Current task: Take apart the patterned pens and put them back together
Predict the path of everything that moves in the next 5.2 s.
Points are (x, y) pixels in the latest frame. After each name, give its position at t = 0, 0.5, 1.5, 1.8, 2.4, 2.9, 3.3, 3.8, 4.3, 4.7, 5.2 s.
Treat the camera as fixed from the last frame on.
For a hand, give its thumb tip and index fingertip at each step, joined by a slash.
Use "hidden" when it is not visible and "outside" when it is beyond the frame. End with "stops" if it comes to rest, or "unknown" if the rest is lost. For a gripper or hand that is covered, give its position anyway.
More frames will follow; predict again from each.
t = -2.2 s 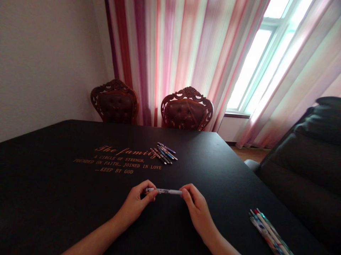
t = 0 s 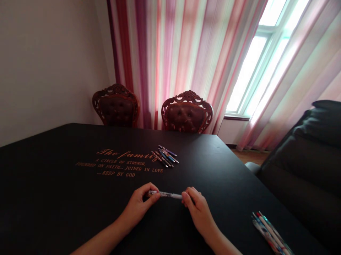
translucent pen grip section: (177, 196) (177, 194) (194, 188) (183, 194) (186, 195) (187, 195) (181, 193) (184, 195) (180, 195) (182, 194) (183, 199)
white ink refill: hidden hidden (181, 191) (174, 191) (175, 190) (175, 190) (173, 190) (174, 191) (169, 193) (169, 194) (172, 210)
left hand: (161, 193)/(159, 197) (160, 193)/(158, 196) (157, 189)/(156, 191) (160, 194)/(159, 195) (157, 195)/(157, 193) (155, 192)/(155, 190) (154, 194)/(157, 190) (157, 198)/(164, 189) (156, 192)/(160, 184) (156, 194)/(157, 197) (160, 207)/(160, 208)
right hand: (183, 192)/(184, 204) (184, 193)/(182, 204) (200, 186)/(199, 192) (191, 196)/(191, 197) (190, 197)/(188, 195) (188, 198)/(186, 192) (175, 206)/(170, 199) (182, 199)/(180, 195) (186, 197)/(184, 196) stops

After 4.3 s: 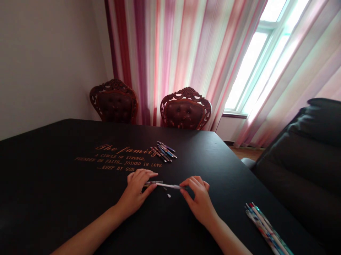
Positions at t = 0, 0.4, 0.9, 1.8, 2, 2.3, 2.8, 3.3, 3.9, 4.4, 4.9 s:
patterned pen barrel: (153, 183) (159, 182) (159, 182) (159, 182) (159, 182) (159, 182) (153, 183) (154, 179) (152, 176) (149, 169) (152, 179)
translucent pen grip section: (177, 187) (180, 187) (180, 191) (181, 189) (184, 182) (181, 187) (183, 183) (183, 181) (179, 186) stops
white ink refill: (167, 186) (167, 186) (170, 201) stops
left hand: (155, 185)/(158, 177) (155, 186)/(156, 189) (158, 198)/(159, 199) (158, 199)/(159, 198) (158, 200)/(159, 198) (140, 168)/(144, 168) (150, 185)/(150, 181) (149, 180)/(149, 181) (149, 177)/(148, 179) (145, 171)/(146, 173) (150, 179)/(151, 179)
right hand: (183, 189)/(181, 188) (186, 187)/(184, 187) (186, 189)/(182, 189) (184, 185)/(184, 187) (187, 184)/(186, 184) (187, 186)/(186, 186) (191, 181)/(189, 182) (191, 186)/(186, 184) (187, 187)/(184, 186) (189, 183)/(187, 182) (187, 188)/(185, 187)

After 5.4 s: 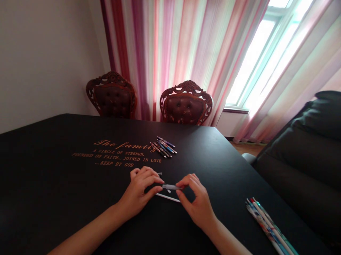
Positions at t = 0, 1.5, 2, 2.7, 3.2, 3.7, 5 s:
patterned pen barrel: (159, 174) (159, 174) (154, 173) (150, 173) (153, 175) (157, 177) (155, 177)
translucent pen grip section: (170, 187) (175, 181) (182, 181) stops
small white pen plunger: (169, 191) (169, 191) (169, 191) (169, 191) (169, 191) (169, 191) (170, 183)
small dark pen clicker piece: (165, 185) (165, 185) (165, 185) (167, 176) (169, 169) (164, 175) hidden
left hand: (161, 187)/(163, 185) (160, 186)/(161, 185) (149, 176)/(150, 175) (149, 177)/(148, 174) (150, 176)/(151, 176) (153, 178)/(154, 178) (153, 179)/(156, 178)
right hand: (180, 190)/(179, 190) (183, 184)/(182, 184) (187, 183)/(188, 181) (165, 184)/(166, 186) (172, 170)/(170, 171) (171, 176)/(166, 177) (173, 184)/(170, 185)

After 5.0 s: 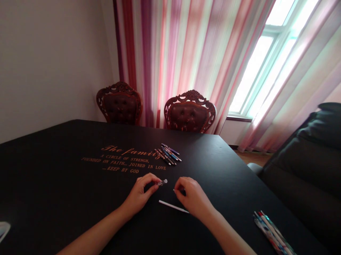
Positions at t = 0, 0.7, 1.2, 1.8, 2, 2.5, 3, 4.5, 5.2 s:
translucent pen grip section: (185, 188) (185, 188) (185, 188) (185, 188) (185, 188) (185, 188) (185, 188) (191, 183) (193, 182)
white ink refill: (174, 207) (174, 207) (174, 207) (174, 207) (174, 207) (175, 203) (181, 192) (171, 173) (175, 182)
small white pen plunger: (175, 191) (169, 186) (169, 187) (167, 183) (164, 178) (164, 180) hidden hidden hidden
right hand: (178, 191)/(176, 192) (175, 186)/(172, 183) (174, 187)/(170, 182) (175, 186)/(172, 183) (176, 193)/(176, 195) (185, 203)/(181, 206) (194, 197)/(191, 200) (199, 189)/(197, 189) (202, 187)/(202, 185)

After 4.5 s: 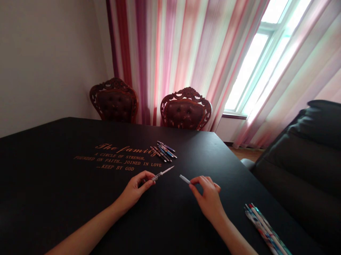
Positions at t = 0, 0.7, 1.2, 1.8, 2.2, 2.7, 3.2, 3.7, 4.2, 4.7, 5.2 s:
patterned pen barrel: (156, 177) (157, 181) (159, 185) (162, 189) (161, 190) (162, 192) (163, 193) (161, 187) (161, 189) stops
translucent pen grip section: (185, 179) (187, 178) (183, 185) (177, 191) (177, 191) (176, 194) (177, 198) (177, 188) (176, 190) (175, 192) (175, 194)
white ink refill: (166, 171) (170, 179) (172, 185) hidden hidden hidden hidden hidden hidden hidden hidden
left hand: (155, 181)/(156, 179) (155, 183)/(158, 182) (157, 186)/(160, 186) (158, 190)/(162, 189) (158, 191)/(162, 190) (158, 192)/(162, 191) (158, 193)/(163, 193) (157, 189)/(160, 187) (157, 190)/(160, 188) stops
right hand: (192, 185)/(191, 185) (196, 183)/(195, 181) (192, 187)/(190, 185) (185, 192)/(185, 192) (184, 193)/(184, 193) (184, 192)/(185, 203) (183, 189)/(186, 218) (185, 193)/(184, 191) (185, 193)/(184, 197) (184, 193)/(184, 199) (183, 193)/(185, 206)

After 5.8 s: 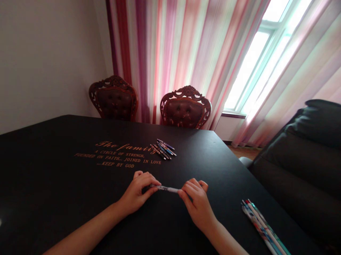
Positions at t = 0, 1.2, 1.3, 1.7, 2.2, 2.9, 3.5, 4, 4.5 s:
patterned pen barrel: (162, 188) (162, 186) (162, 186) (162, 186) (163, 175) (166, 176) (166, 175) (163, 178) (163, 180)
translucent pen grip section: (174, 190) (175, 188) (174, 188) (174, 189) (181, 180) (182, 180) (181, 180) (179, 181) (179, 184)
left hand: (158, 188)/(161, 188) (157, 187)/(161, 186) (157, 187)/(161, 186) (157, 187)/(161, 186) (153, 177)/(155, 171) (154, 176)/(159, 172) (155, 178)/(160, 172) (154, 174)/(153, 178) (153, 174)/(154, 175)
right hand: (180, 190)/(182, 200) (178, 191)/(178, 191) (178, 192)/(179, 190) (178, 192)/(179, 193) (186, 183)/(186, 186) (187, 182)/(187, 185) (186, 182)/(186, 185) (183, 186)/(182, 183) (187, 187)/(187, 187)

